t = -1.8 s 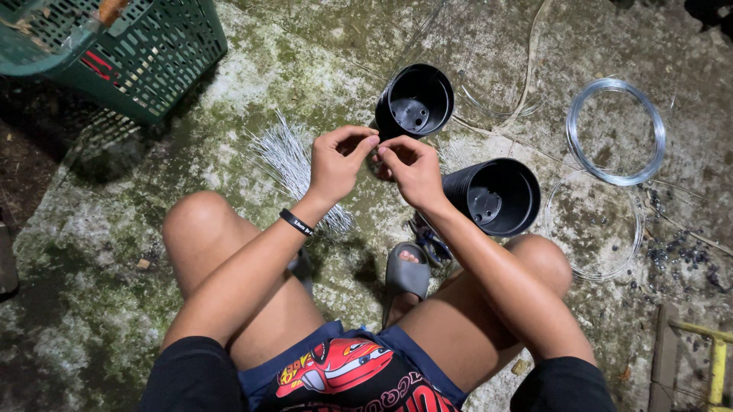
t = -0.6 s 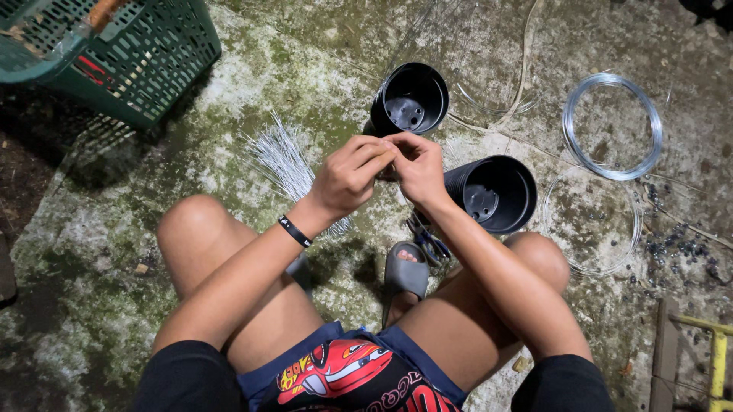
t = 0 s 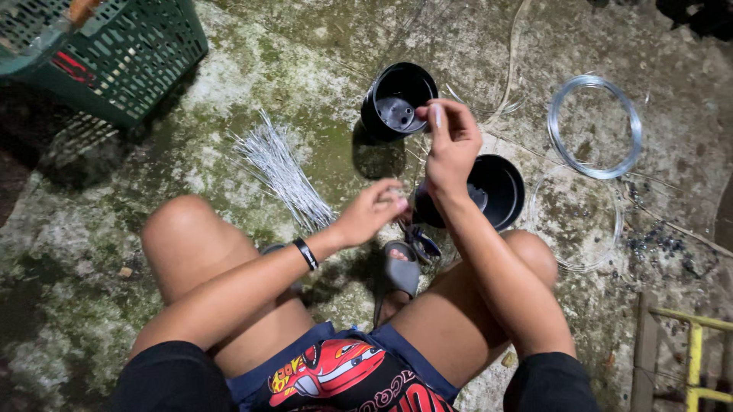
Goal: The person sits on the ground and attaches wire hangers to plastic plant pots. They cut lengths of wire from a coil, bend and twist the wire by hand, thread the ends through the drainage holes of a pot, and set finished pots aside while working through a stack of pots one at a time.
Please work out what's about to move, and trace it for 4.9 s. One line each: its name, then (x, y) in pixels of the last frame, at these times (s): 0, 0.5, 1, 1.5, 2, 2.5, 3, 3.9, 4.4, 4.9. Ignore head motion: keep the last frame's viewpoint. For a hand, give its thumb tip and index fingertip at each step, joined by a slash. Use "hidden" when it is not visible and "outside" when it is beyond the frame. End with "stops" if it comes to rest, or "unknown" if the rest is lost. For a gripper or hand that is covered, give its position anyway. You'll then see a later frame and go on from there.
hooked wire hanger: (419, 160) (470, 152) (477, 139) (355, 113) (383, 146) (379, 174) (378, 185) (388, 181) (389, 178) (381, 185)
left hand: (404, 202)/(406, 185) (417, 230)/(412, 207) (394, 192)/(396, 186) (306, 102)/(281, 60) (354, 139)/(356, 122) (377, 166)/(378, 159) (377, 166)/(379, 157) (381, 182)/(379, 180) (379, 182)/(374, 179) (378, 172)/(378, 173)
right hand: (436, 109)/(433, 105) (531, 92)/(528, 88) (557, 96)/(554, 92) (466, 137)/(461, 142) (416, 169)/(414, 158) (382, 179)/(383, 174) (381, 180)/(381, 181) (390, 174)/(394, 175) (393, 172)/(398, 172) (386, 178)/(389, 176)

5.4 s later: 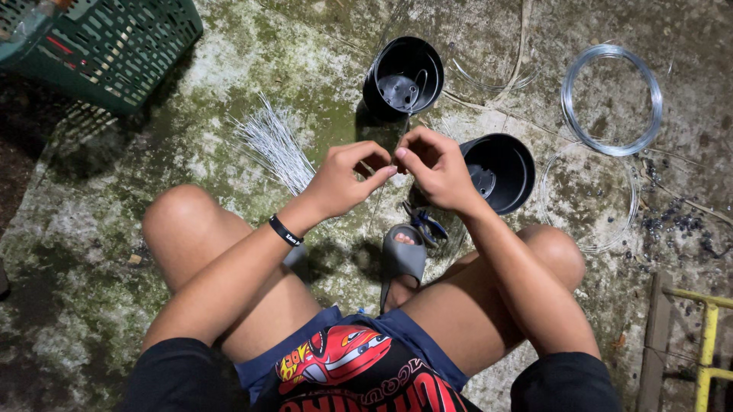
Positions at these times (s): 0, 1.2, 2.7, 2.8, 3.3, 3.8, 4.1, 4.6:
hooked wire hanger: (395, 166) (431, 139) (395, 162) (396, 162) (398, 166) (391, 161) (389, 159) (379, 140)
left hand: (392, 172)/(385, 163) (385, 176)/(383, 166) (393, 174)/(389, 171) (392, 173)/(388, 172) (388, 171)/(385, 166) (388, 163)/(383, 162) (385, 158)/(380, 156) (374, 141)/(370, 142)
right hand: (399, 152)/(401, 153) (475, 97)/(478, 102) (401, 158)/(404, 158) (402, 158)/(406, 157) (408, 160)/(409, 159) (395, 160)/(399, 154) (393, 164)/(397, 159) (381, 182)/(384, 177)

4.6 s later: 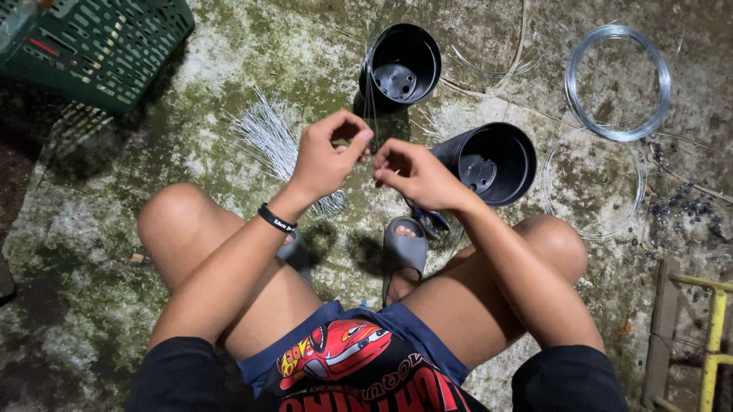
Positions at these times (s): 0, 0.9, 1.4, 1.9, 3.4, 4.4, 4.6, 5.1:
hooked wire hanger: (373, 132) (391, 151) (395, 155) (405, 146) (381, 148) (388, 146) (383, 148) (386, 143)
left hand: (368, 133)/(364, 134) (387, 158)/(383, 152) (387, 160)/(384, 156) (372, 152)/(369, 148) (379, 141)/(378, 138) (373, 144)/(373, 138) (379, 140)/(377, 136) (388, 152)/(385, 149)
right hand: (377, 174)/(379, 169) (398, 143)/(396, 139) (406, 141)/(403, 141) (410, 138)/(410, 142) (389, 160)/(388, 148) (396, 159)/(398, 153) (390, 161)/(393, 155) (391, 144)/(392, 142)

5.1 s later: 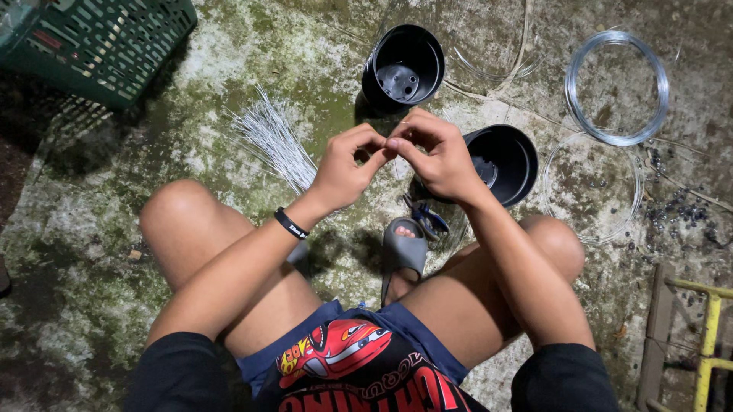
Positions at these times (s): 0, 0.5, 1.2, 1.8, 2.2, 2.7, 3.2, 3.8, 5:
hooked wire hanger: (387, 142) (342, 110) (331, 104) (336, 91) (330, 105) (335, 104) (384, 117) (444, 83) (472, 89)
left hand: (389, 151)/(386, 148) (300, 72)/(303, 76) (259, 62)/(267, 70) (255, 57)/(264, 67) (231, 54)/(232, 50) (249, 43)/(253, 48) (375, 125)/(379, 108) (340, 120)/(340, 111) (337, 116)/(343, 109)
right hand: (393, 143)/(393, 141) (400, 163)/(404, 134) (463, 127)/(451, 112) (464, 138)/(458, 122) (434, 160)/(427, 158) (421, 161)/(416, 154) (395, 134)/(394, 112) (535, 58)/(528, 65) (580, 63)/(570, 72)

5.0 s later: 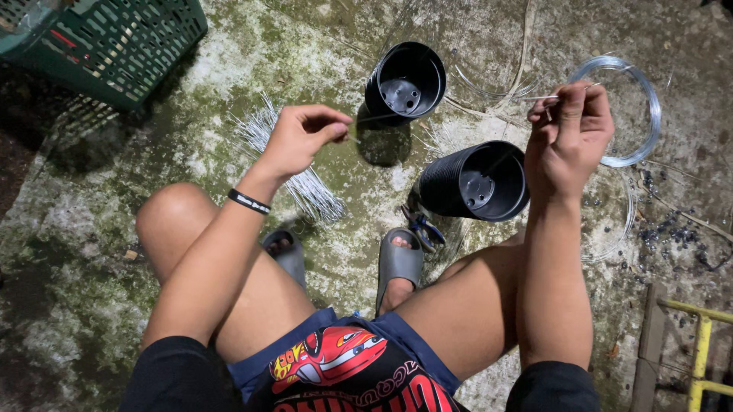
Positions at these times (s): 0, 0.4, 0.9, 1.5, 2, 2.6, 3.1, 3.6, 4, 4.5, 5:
hooked wire hanger: (475, 109) (500, 127) (629, 136) (649, 135) (631, 115) (565, 46) (523, 4) (537, 12) (532, 17) (534, 22) (558, 40)
black plastic plant pot: (493, 181) (493, 181) (493, 181) (490, 177) (507, 168) (402, 172) (353, 156) (370, 164) (369, 162) (366, 169) (363, 172)
left hand: (343, 128)/(350, 122) (353, 147)/(361, 141) (416, 166)/(419, 158) (457, 208)/(455, 205) (472, 208)/(477, 205) (341, 203)/(360, 196) (353, 219)/(375, 199) (390, 224)/(403, 200) (383, 223)/(397, 204) (376, 231)/(391, 211) (320, 126)/(293, 83)
right hand: (579, 89)/(569, 98) (611, 92)/(594, 100) (719, 146)/(711, 148) (715, 146)/(703, 159) (700, 129)/(684, 141) (643, 47)/(640, 66) outside/(602, 11) outside/(619, 8) (609, 11)/(613, 24) (614, 13)/(624, 19) (687, 10)/(680, 26)

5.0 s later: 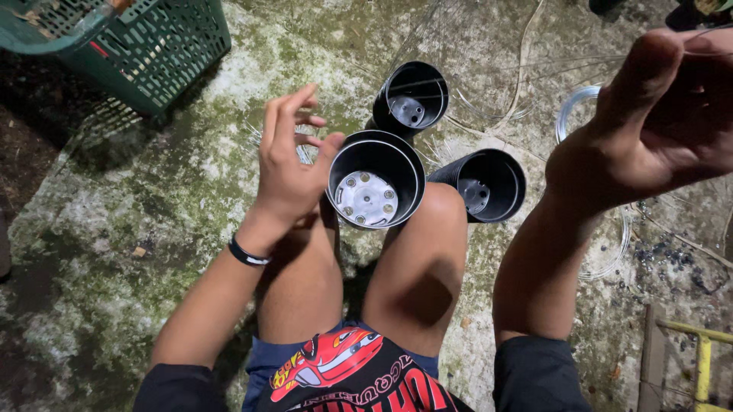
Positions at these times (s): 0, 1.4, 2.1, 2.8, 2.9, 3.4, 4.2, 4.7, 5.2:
hooked wire hanger: (550, 64) (388, 96) (384, 88) (412, 72) (415, 75) (401, 85) (406, 77) (407, 88) (391, 111)
left hand: (336, 136)/(314, 97) (309, 144)/(311, 140) (300, 152)/(302, 147) (310, 154)/(311, 153) (311, 154)/(314, 152) (314, 156)/(316, 154) (314, 155)/(315, 154) (319, 157)/(320, 155) (342, 164)/(342, 160)
right hand: (655, 42)/(651, 55) (439, 174)/(432, 160) (433, 163)/(428, 147) (424, 183)/(427, 180) (428, 184)/(430, 180) (419, 195)/(419, 191) (421, 190)/(421, 186) (421, 182)/(423, 183) (436, 172)/(431, 167)

